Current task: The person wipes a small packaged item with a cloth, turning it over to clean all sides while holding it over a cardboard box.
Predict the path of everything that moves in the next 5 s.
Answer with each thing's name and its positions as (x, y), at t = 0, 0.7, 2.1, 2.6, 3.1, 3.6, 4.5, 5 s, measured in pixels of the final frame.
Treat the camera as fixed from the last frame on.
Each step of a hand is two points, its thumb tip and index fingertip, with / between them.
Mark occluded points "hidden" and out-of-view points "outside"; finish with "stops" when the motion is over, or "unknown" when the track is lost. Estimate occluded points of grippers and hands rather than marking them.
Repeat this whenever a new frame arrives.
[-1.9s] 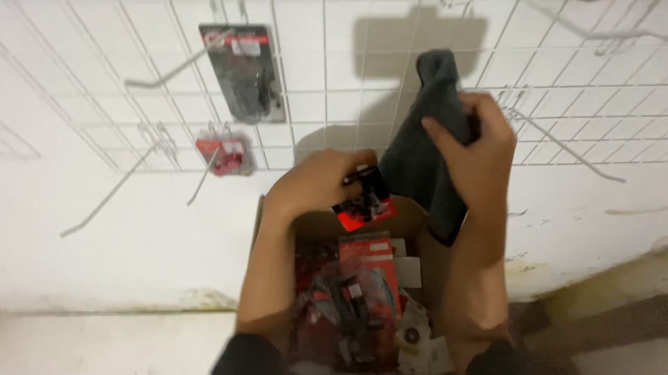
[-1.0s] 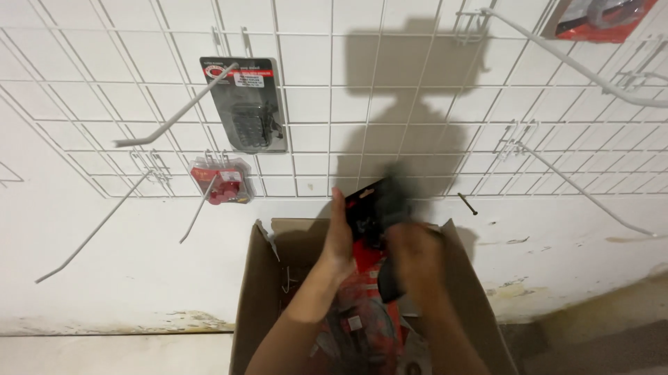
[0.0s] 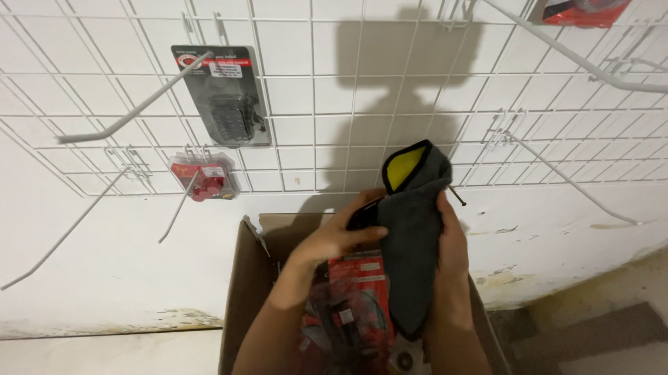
black and red blister pack: (365, 217) (355, 222) (362, 219) (353, 228) (340, 219) (338, 217) (318, 208) (325, 207)
grey and yellow cloth: (412, 234) (378, 251) (368, 214) (381, 209) (361, 216) (361, 217) (347, 228) (380, 235)
left hand: (395, 231)/(385, 192) (371, 227)/(376, 202) (326, 190)/(374, 184) (299, 175)/(336, 180) (307, 183)/(323, 177) (310, 179)/(336, 173) (288, 171)/(326, 167) (283, 172)/(338, 163)
right hand: (443, 195)/(422, 191) (375, 251)/(391, 213) (347, 256)/(341, 222) (383, 219)/(373, 193) (361, 256)/(344, 225) (361, 260)/(346, 228) (349, 281)/(324, 253) (381, 253)/(362, 223)

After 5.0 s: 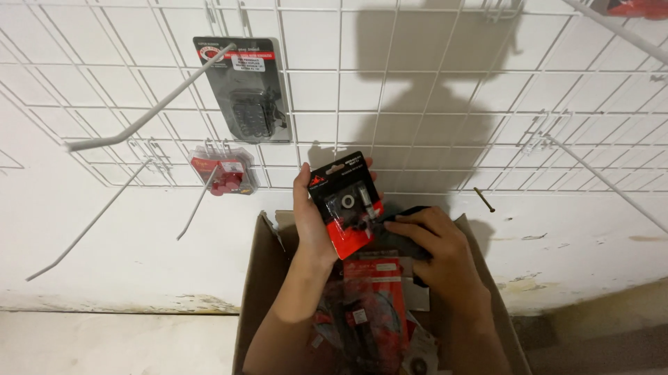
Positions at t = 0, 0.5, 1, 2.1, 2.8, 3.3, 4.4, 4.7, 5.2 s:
black and red blister pack: (348, 205) (361, 211) (391, 235) (389, 236) (381, 231) (376, 224) (387, 242) (388, 245) (380, 226)
grey and yellow cloth: (405, 237) (398, 253) (426, 225) (417, 223) (401, 243) (397, 256) (410, 233) (410, 232) (404, 255)
left hand: (304, 167)/(363, 158) (324, 169)/(365, 171) (367, 189)/(388, 198) (384, 184)/(397, 200) (361, 174)/(381, 192) (357, 170)/(391, 185) (385, 188)/(404, 206) (388, 189)/(408, 202) (361, 184)/(403, 192)
right hand: (404, 256)/(387, 224) (379, 276)/(376, 249) (427, 218)/(415, 203) (413, 218)/(404, 202) (402, 241)/(390, 232) (395, 239)/(383, 230) (403, 228)/(397, 210) (390, 223)/(381, 216) (395, 259)/(386, 239)

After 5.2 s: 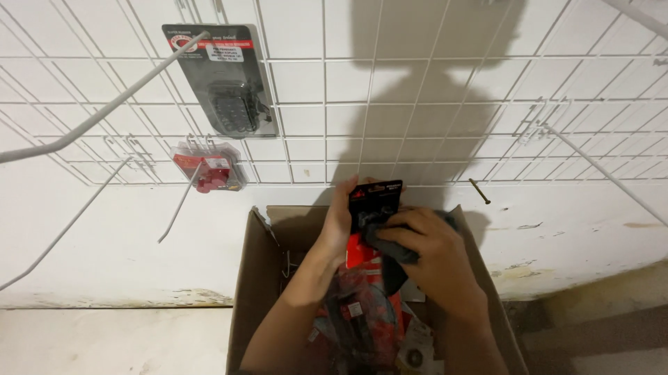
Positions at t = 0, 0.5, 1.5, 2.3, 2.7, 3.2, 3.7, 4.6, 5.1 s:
black and red blister pack: (372, 221) (373, 220) (380, 237) (379, 233) (371, 221) (365, 215) (368, 206) (352, 200) (367, 209)
grey and yellow cloth: (397, 250) (394, 245) (394, 229) (403, 217) (392, 239) (387, 246) (382, 245) (400, 239) (415, 228)
left hand: (351, 178)/(395, 185) (357, 162)/(380, 180) (369, 177)/(392, 193) (368, 186)/(390, 200) (349, 185)/(376, 183) (348, 157)/(378, 169) (354, 168)/(377, 174) (305, 167)/(354, 163) (313, 169)/(340, 176)
right hand: (387, 254)/(378, 235) (390, 229)/(383, 216) (378, 220)/(371, 209) (393, 216)/(387, 199) (384, 243)/(381, 229) (383, 239)/(376, 224) (370, 247)/(364, 231) (393, 230)/(389, 220) (401, 223)/(400, 210)

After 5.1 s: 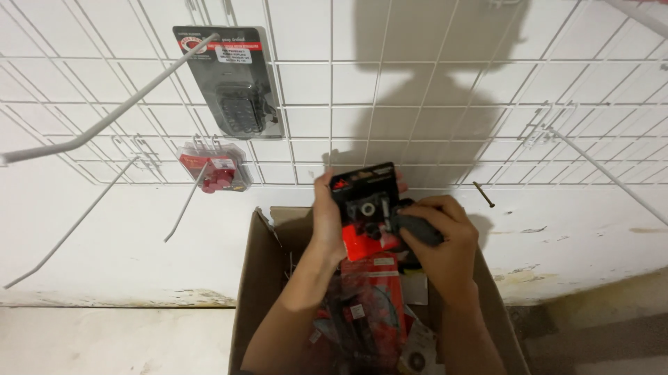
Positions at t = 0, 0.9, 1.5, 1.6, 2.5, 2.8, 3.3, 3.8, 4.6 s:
black and red blister pack: (368, 211) (363, 211) (369, 214) (370, 215) (374, 227) (377, 228) (367, 216) (380, 224) (380, 228)
grey and yellow cloth: (415, 231) (410, 238) (428, 212) (393, 213) (391, 206) (411, 212) (391, 222) (397, 203) (400, 202)
left hand: (315, 172)/(342, 178) (329, 152)/(370, 163) (332, 163)/(377, 171) (328, 166)/(358, 175) (356, 170)/(378, 187) (360, 180)/(391, 187) (344, 162)/(370, 174) (359, 173)/(383, 186) (371, 177)/(390, 191)
right hand: (402, 226)/(401, 213) (404, 228)/(399, 209) (413, 213)/(445, 185) (383, 241)/(395, 193) (405, 215)/(379, 206) (399, 231)/(384, 209) (399, 235)/(371, 225) (406, 216)/(388, 197) (410, 217)/(393, 205)

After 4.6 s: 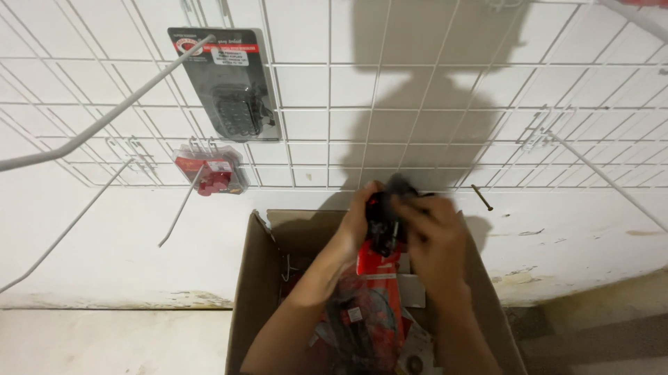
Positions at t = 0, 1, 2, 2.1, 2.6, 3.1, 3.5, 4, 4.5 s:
black and red blister pack: (381, 229) (366, 214) (348, 199) (344, 199) (352, 200) (378, 219) (374, 218) (380, 223) (394, 232)
grey and yellow cloth: (402, 203) (400, 207) (376, 256) (374, 256) (382, 259) (396, 222) (392, 218) (398, 221) (419, 201)
left hand: (373, 177)/(392, 192) (336, 165)/(346, 170) (297, 190)/(341, 156) (300, 196)/(333, 155) (322, 206)/(346, 162) (363, 177)/(399, 180) (357, 185)/(391, 179) (365, 171)/(395, 176) (375, 180)/(402, 193)
right hand: (412, 219)/(394, 207) (407, 217)/(392, 200) (372, 268)/(364, 248) (370, 266)/(365, 245) (378, 266)/(371, 247) (396, 218)/(390, 205) (398, 227)/(383, 214) (393, 223)/(390, 208) (416, 209)/(412, 194)

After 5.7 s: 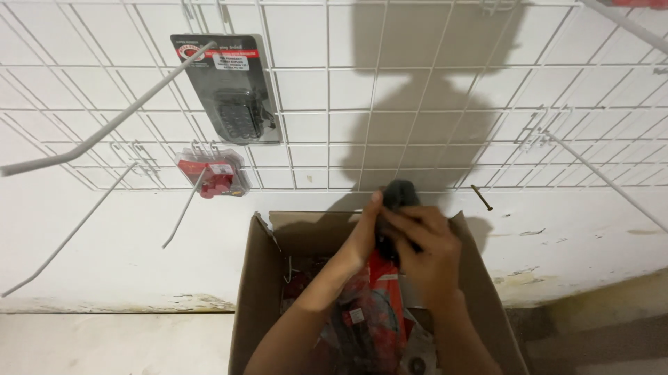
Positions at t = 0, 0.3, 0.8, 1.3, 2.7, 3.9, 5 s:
black and red blister pack: (384, 242) (383, 233) (378, 238) (384, 228) (352, 204) (369, 210) (376, 220)
grey and yellow cloth: (401, 203) (406, 202) (399, 202) (412, 205) (392, 241) (392, 234) (394, 220)
left hand: (386, 178)/(408, 197) (381, 186)/(395, 182) (383, 179)/(381, 174) (371, 175)/(394, 180) (305, 192)/(336, 166) (350, 201)/(382, 174) (355, 178)/(392, 182)
right hand: (393, 228)/(386, 214) (409, 222)/(399, 203) (387, 222)/(377, 208) (413, 213)/(406, 196) (387, 256)/(379, 241) (389, 239)/(389, 218) (396, 226)/(386, 212)

